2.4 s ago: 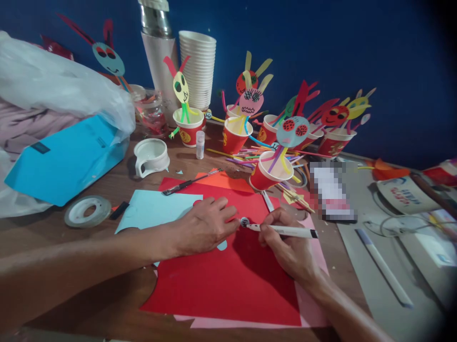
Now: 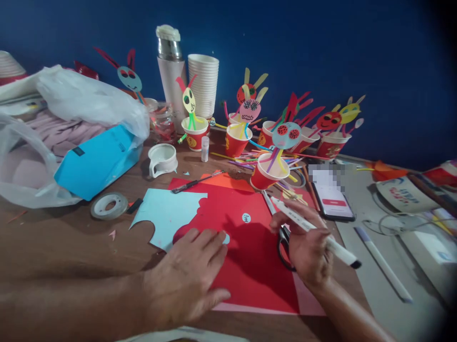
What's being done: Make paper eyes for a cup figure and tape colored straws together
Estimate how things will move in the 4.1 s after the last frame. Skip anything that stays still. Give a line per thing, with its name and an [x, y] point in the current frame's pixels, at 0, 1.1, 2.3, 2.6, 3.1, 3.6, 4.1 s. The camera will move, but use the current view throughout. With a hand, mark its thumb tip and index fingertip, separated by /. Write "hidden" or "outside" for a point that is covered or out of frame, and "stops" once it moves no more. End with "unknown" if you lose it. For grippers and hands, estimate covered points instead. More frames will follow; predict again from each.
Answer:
white marker pen: [314, 233] [257, 239] [257, 241] [257, 241] [259, 240] [269, 249] [249, 266]
left hand: [231, 288]/[229, 247] [231, 321]/[229, 268] [233, 324]/[228, 268] [230, 317]/[228, 268] [229, 312]/[228, 270] [229, 313]/[227, 270] [226, 315]/[225, 268]
right hand: [317, 224]/[276, 207] [237, 236]/[241, 242] [237, 236]/[241, 240] [237, 238]/[241, 242] [239, 237]/[243, 241] [248, 238]/[241, 224] [242, 259]/[224, 247]

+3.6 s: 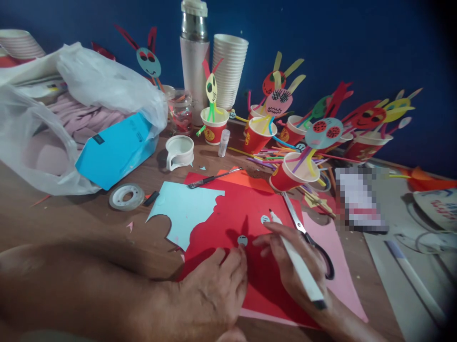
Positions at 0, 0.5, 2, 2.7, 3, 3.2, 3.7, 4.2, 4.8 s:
white marker pen: [298, 260] [273, 275] [284, 255] [284, 257] [284, 258] [285, 259] [287, 260] [301, 259] [302, 257]
left hand: [245, 318]/[244, 273] [247, 323]/[244, 272] [241, 314]/[244, 275] [239, 314]/[243, 274] [255, 336]/[247, 269] [260, 318]/[247, 264] [256, 311]/[244, 262] [257, 314]/[244, 263] [248, 297]/[245, 253]
right hand: [272, 244]/[265, 229] [264, 266]/[245, 251] [258, 245]/[266, 251] [259, 246]/[267, 252] [259, 246]/[266, 252] [258, 246]/[266, 252] [262, 247]/[269, 252] [271, 246]/[276, 249] [275, 239]/[272, 229]

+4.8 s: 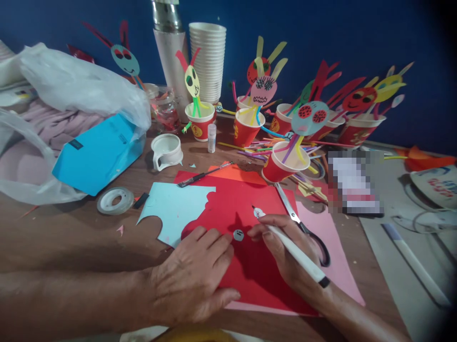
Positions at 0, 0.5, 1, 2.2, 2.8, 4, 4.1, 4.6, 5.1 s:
white marker pen: [291, 247] [292, 248] [290, 254] [281, 256] [280, 254] [277, 255] [277, 256] [282, 255] [284, 240]
left hand: [238, 291]/[237, 248] [235, 298]/[236, 250] [241, 304]/[235, 250] [239, 303]/[237, 247] [241, 305]/[236, 249] [240, 304]/[236, 251] [240, 304]/[236, 251] [241, 301]/[236, 251] [238, 296]/[237, 252]
right hand: [265, 231]/[262, 221] [266, 234]/[260, 224] [258, 241]/[252, 235] [251, 242]/[257, 249] [251, 239]/[257, 246] [248, 244]/[255, 251] [249, 243]/[255, 251] [253, 243]/[260, 251] [262, 226]/[257, 212]

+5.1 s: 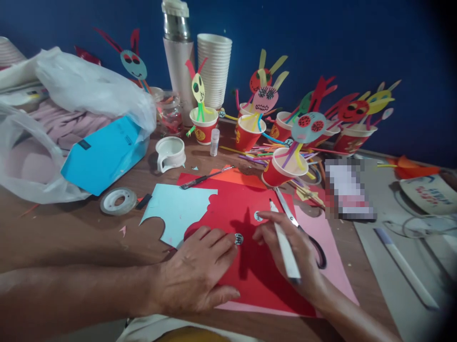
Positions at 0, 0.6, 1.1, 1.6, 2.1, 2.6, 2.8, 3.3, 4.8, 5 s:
white marker pen: [284, 242] [259, 257] [258, 252] [260, 248] [271, 241] [277, 231] [283, 228] [291, 202] [294, 203] [317, 200]
left hand: [240, 296]/[239, 253] [216, 242]/[228, 240] [219, 237]/[229, 239] [225, 238]/[234, 240] [237, 243]/[235, 238] [237, 243]/[233, 239] [232, 241]/[232, 239] [239, 224]/[240, 226] [189, 155]/[181, 169] [179, 155]/[174, 172]
right hand: [263, 228]/[258, 215] [250, 248]/[239, 238] [250, 248]/[240, 239] [254, 248]/[243, 235] [268, 237]/[255, 225] [287, 227]/[262, 214] [294, 234]/[271, 212] [293, 219]/[281, 198] [302, 213]/[294, 203] [309, 214]/[305, 202]

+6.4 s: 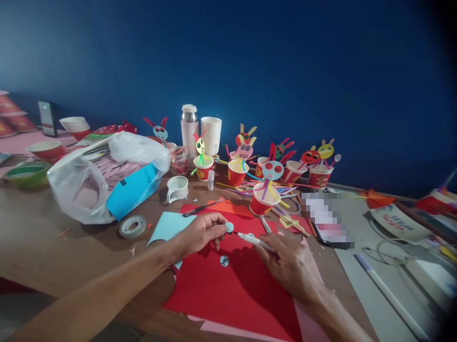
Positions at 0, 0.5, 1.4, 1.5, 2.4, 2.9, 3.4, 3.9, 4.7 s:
white marker pen: [257, 242] [257, 241] [253, 242] [253, 243] [243, 248] [192, 221] [184, 224] stops
black marker cap: [226, 231] [224, 225] [229, 227] [230, 228] [227, 237] [168, 216] [167, 224] [166, 231] [166, 231]
plain light blue paper circle: [229, 226] [226, 219] [212, 210] stops
left hand: [231, 228]/[227, 231] [225, 217]/[221, 228] [229, 223]/[231, 225] [230, 224]/[232, 226] [238, 244]/[239, 246] [177, 216]/[179, 214] [173, 230]/[179, 227] [243, 232]/[246, 234] [250, 226]/[250, 231]
right hand: [260, 246]/[259, 246] [259, 244]/[258, 244] [257, 248]/[253, 244] [256, 248]/[252, 243] [249, 260]/[249, 270] [264, 234]/[257, 234] [259, 237]/[253, 236] [258, 234]/[255, 235] [259, 229]/[253, 231]

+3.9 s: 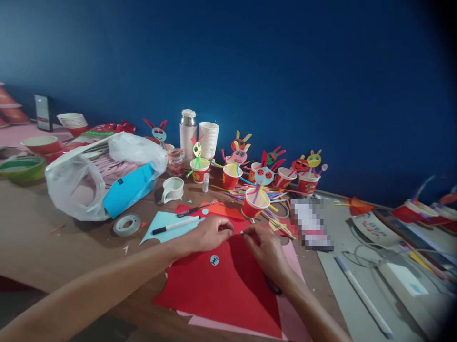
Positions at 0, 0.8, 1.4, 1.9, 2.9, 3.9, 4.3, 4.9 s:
light blue paper eye with black marks: [242, 232] [242, 229] [243, 233] [250, 227] [280, 215] [289, 212] [291, 206] hidden
left hand: [232, 232]/[236, 235] [239, 228]/[239, 232] [239, 231]/[240, 236] [236, 225]/[237, 230] [181, 172]/[182, 173] [264, 206]/[268, 209] [246, 207]/[249, 209] [216, 247]/[219, 252]
right hand: [247, 235]/[244, 236] [247, 230]/[243, 232] [246, 232]/[244, 238] [252, 227]/[250, 232] [283, 216]/[281, 218] [289, 212]/[285, 214] [288, 210]/[283, 209] [242, 240]/[236, 241]

